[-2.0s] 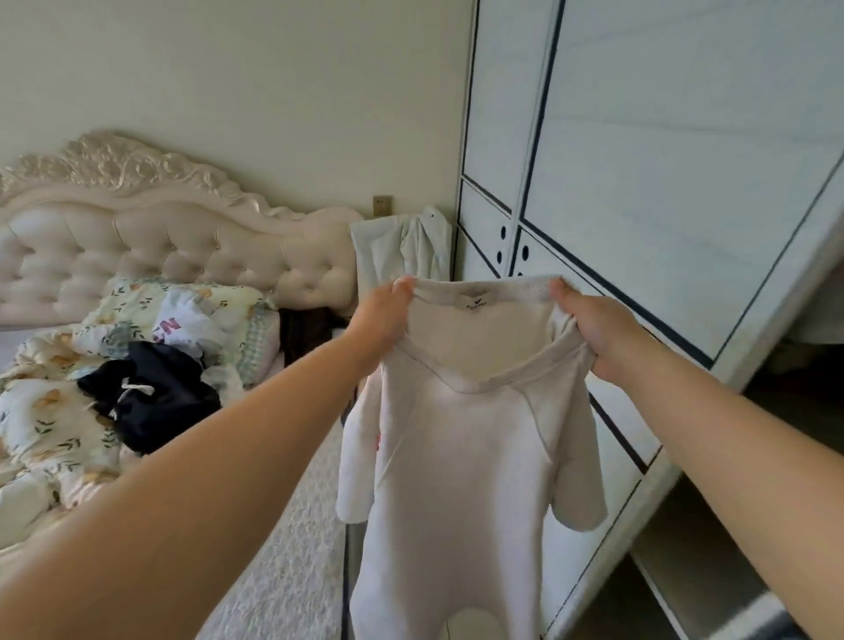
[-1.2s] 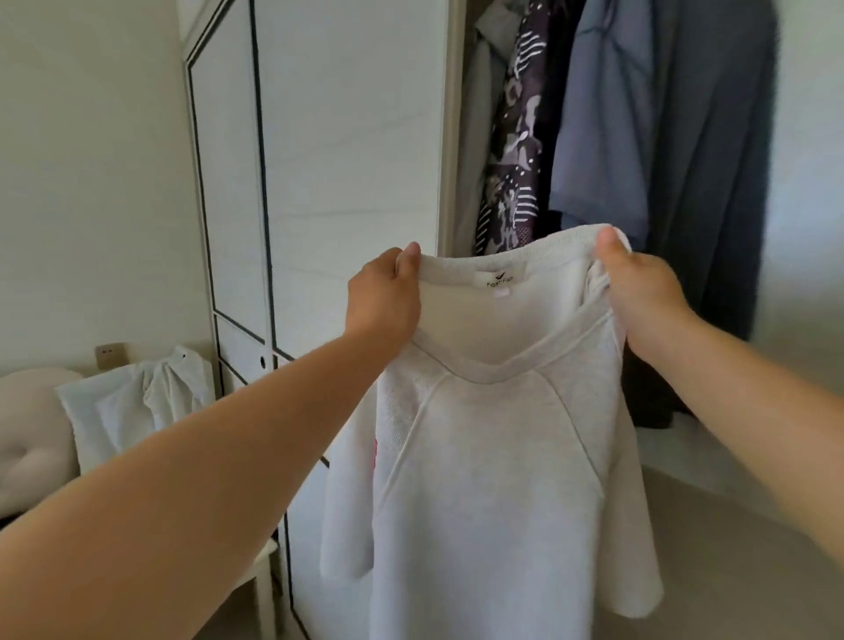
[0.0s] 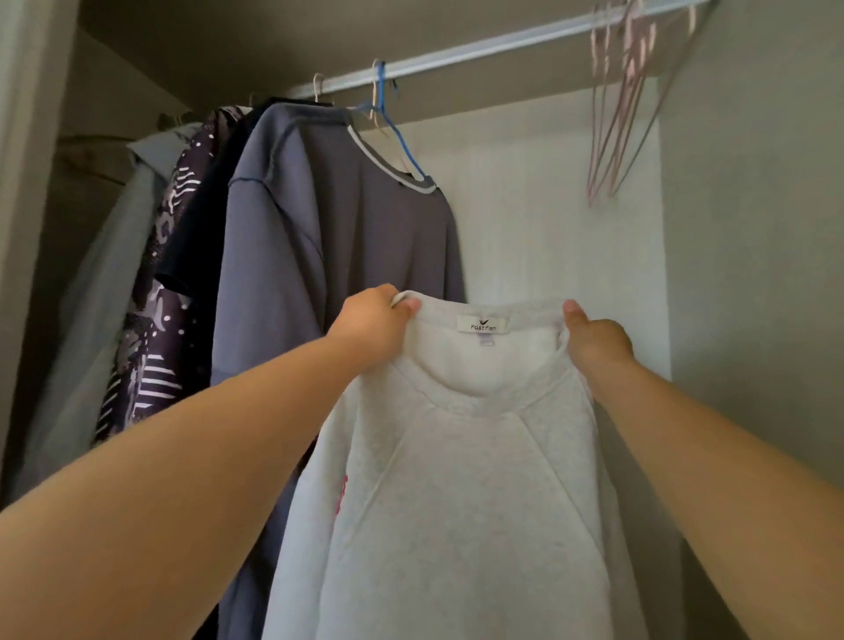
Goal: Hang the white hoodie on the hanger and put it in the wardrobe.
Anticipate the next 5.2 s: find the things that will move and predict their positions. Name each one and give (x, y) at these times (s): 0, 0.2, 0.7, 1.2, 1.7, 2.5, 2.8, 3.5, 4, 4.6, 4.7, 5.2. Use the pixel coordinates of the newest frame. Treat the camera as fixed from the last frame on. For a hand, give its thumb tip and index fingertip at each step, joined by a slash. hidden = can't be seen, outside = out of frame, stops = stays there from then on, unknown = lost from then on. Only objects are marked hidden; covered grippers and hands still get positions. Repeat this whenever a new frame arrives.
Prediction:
white sweatshirt with red script: (462, 488) (478, 474) (507, 431) (531, 362) (538, 330) (517, 299) (511, 290) (513, 314) (483, 420) (431, 510) (433, 521) (451, 611)
pink wire hanger: hidden hidden hidden hidden hidden hidden hidden (536, 83) (518, 241) (532, 380) (542, 403) (582, 483)
left hand: (413, 291)/(398, 319) (419, 281)/(416, 314) (462, 218)/(463, 242) (476, 174)/(467, 196) (499, 160)/(491, 182) (487, 145)/(489, 170) (493, 144)/(490, 174) (489, 172)/(478, 199) (458, 245)/(457, 266) (441, 340)/(436, 364) (450, 358)/(445, 379) (445, 426)/(439, 439)
right hand: (568, 298)/(574, 338) (572, 301)/(582, 333) (573, 262)/(602, 286) (546, 216)/(573, 211) (604, 42)/(604, 32) (635, 29)/(645, 19) (677, 32)/(668, 43) (638, 50)/(623, 53) (617, 241)/(611, 237) (592, 388)/(585, 391) (563, 377)/(558, 387) (590, 428)/(583, 437)

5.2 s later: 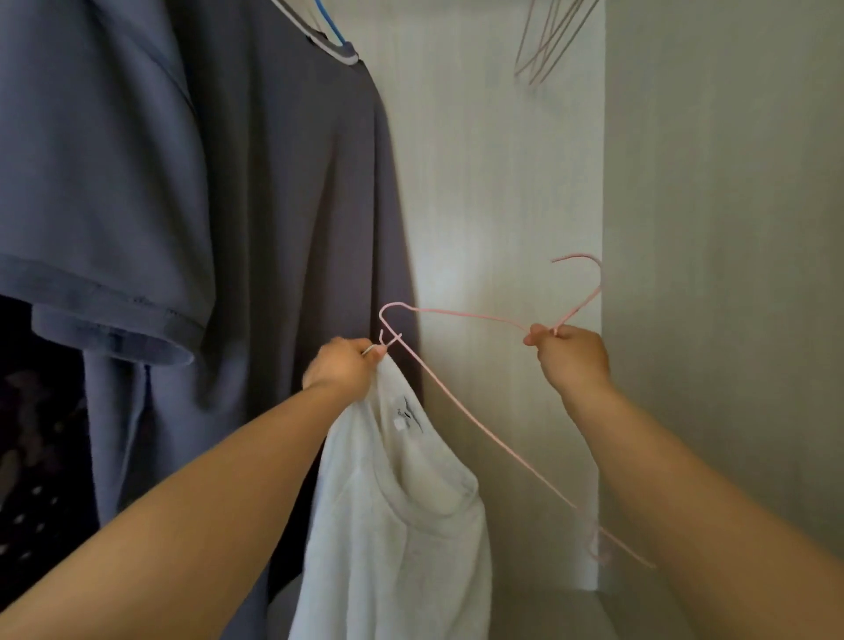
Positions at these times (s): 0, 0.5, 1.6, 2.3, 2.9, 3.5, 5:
white sweatshirt with red script: (393, 521) (388, 575) (404, 600) (386, 588) (384, 588) (377, 607) (384, 587)
pink wire hanger: (521, 383) (515, 446) (479, 462) (450, 443) (421, 404) (413, 397) (367, 427)
left hand: (378, 342)/(373, 357) (363, 369)/(362, 388) (405, 407)/(392, 395) (402, 390)/(378, 411) (394, 360)/(385, 384) (372, 366)/(375, 380) (332, 399)/(343, 410)
right hand: (529, 328)/(523, 338) (534, 399)/(526, 415) (497, 403)/(487, 420) (457, 380)/(452, 402) (490, 436)/(493, 428) (450, 471)/(455, 488) (521, 470)/(508, 460)

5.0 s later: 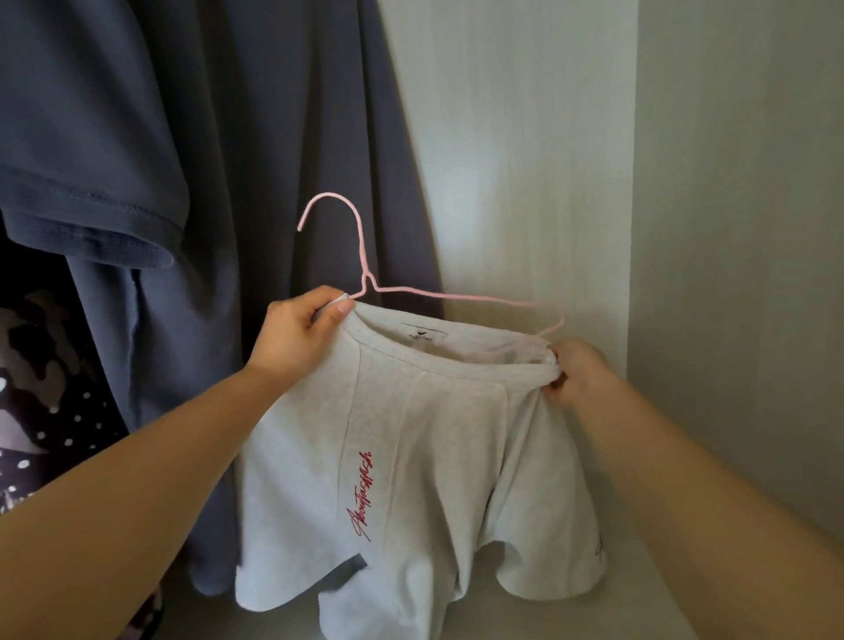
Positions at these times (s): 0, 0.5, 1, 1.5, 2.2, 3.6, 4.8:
white sweatshirt with red script: (415, 462) (426, 459) (421, 452) (437, 430) (456, 319) (456, 293) (487, 277)
pink wire hanger: (382, 323) (405, 348) (433, 312) (443, 281) (487, 99) (416, 121) (419, 126)
left hand: (344, 299)/(357, 309) (378, 316)/(376, 315) (396, 275)/(401, 279) (344, 249)/(355, 267) (346, 75)/(337, 123) (349, 107)/(344, 117) (394, 85)/(409, 96)
right hand: (542, 357)/(528, 349) (565, 297)/(552, 301) (491, 233)/(486, 238) (467, 243)/(464, 260) (523, 39)/(519, 70) (572, 82)/(595, 113) (530, 108)/(523, 144)

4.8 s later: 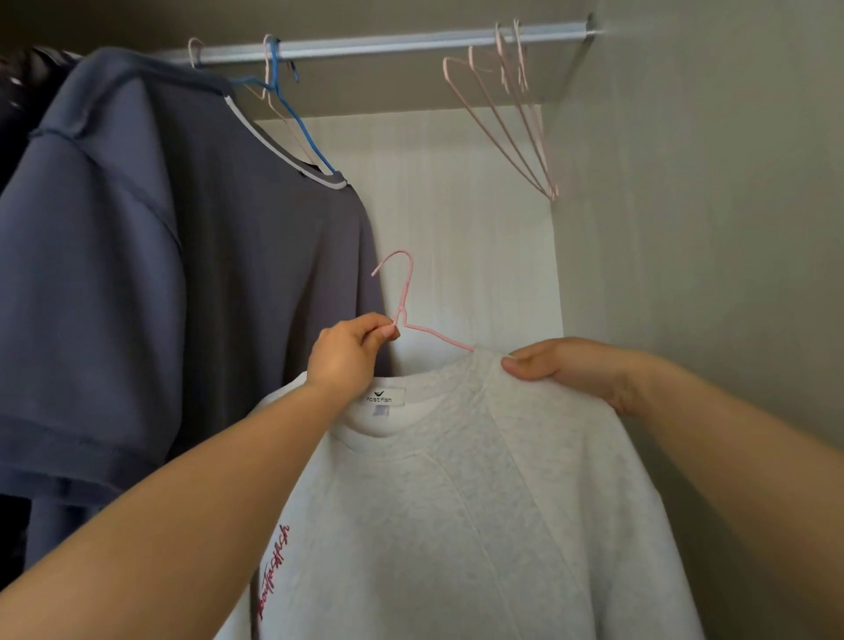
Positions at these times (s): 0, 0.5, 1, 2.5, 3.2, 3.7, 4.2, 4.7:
white sweatshirt with red script: (462, 508) (496, 459) (410, 465) (359, 288) (341, 278) (292, 269) (311, 339) (346, 373)
pink wire hanger: (406, 363) (449, 284) (424, 240) (390, 111) (344, 91) (302, 76) (330, 90) (330, 90)
left hand: (386, 324)/(397, 333) (413, 297)/(412, 303) (461, 365)/(427, 343) (296, 174)/(323, 150) (324, 126)/(317, 75) (285, 214)/(279, 143) (263, 293)/(247, 238) (96, 528)/(103, 429)
right hand: (500, 372)/(493, 393) (497, 272)/(500, 280) (430, 237)/(430, 254) (385, 107)/(391, 111) (305, 98)/(310, 106) (237, 66)/(238, 85) (253, 205)/(271, 188) (196, 432)/(231, 370)

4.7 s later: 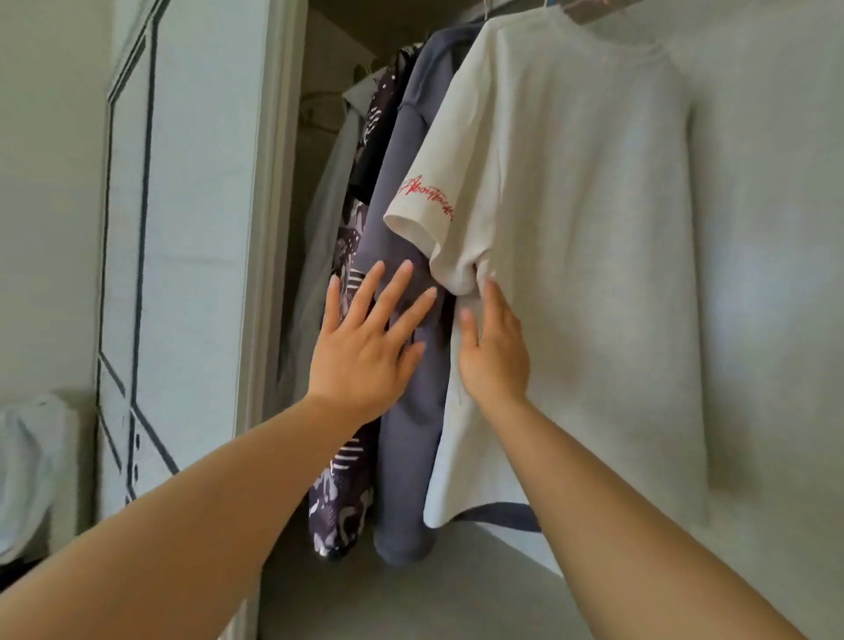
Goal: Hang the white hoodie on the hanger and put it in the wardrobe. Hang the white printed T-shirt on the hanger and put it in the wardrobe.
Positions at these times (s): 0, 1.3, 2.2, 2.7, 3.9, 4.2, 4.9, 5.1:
left hand: (422, 340)/(425, 293) outside outside outside outside outside outside outside
right hand: (467, 307)/(490, 272) outside outside outside outside outside outside outside

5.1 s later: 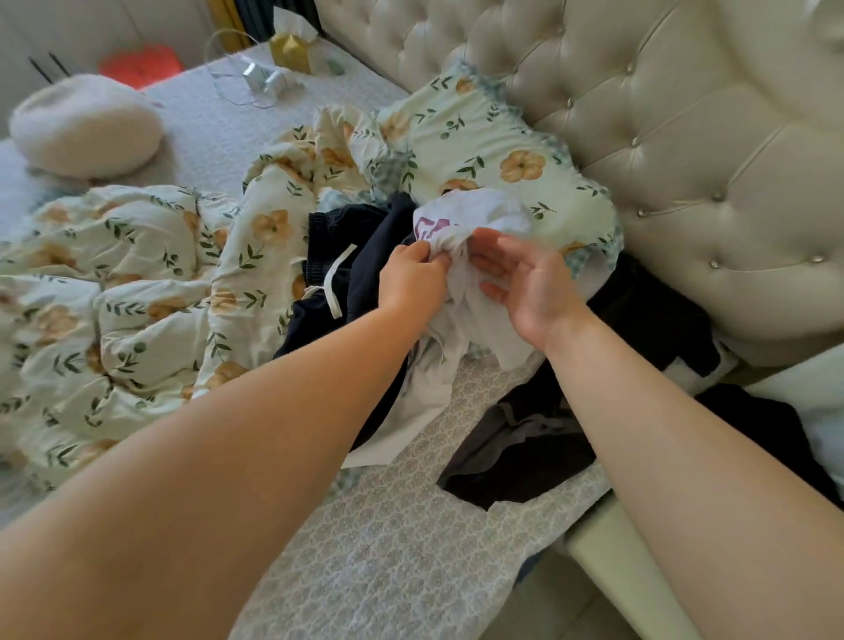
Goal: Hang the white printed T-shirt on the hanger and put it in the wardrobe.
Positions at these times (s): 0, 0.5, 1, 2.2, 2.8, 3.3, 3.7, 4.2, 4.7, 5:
white printed T-shirt with black trim: (475, 264) (523, 379) outside outside outside hidden hidden hidden outside hidden
left hand: (443, 254)/(434, 275) (570, 219)/(564, 273) unknown
right hand: (491, 244)/(467, 235) (605, 281)/(571, 247) unknown

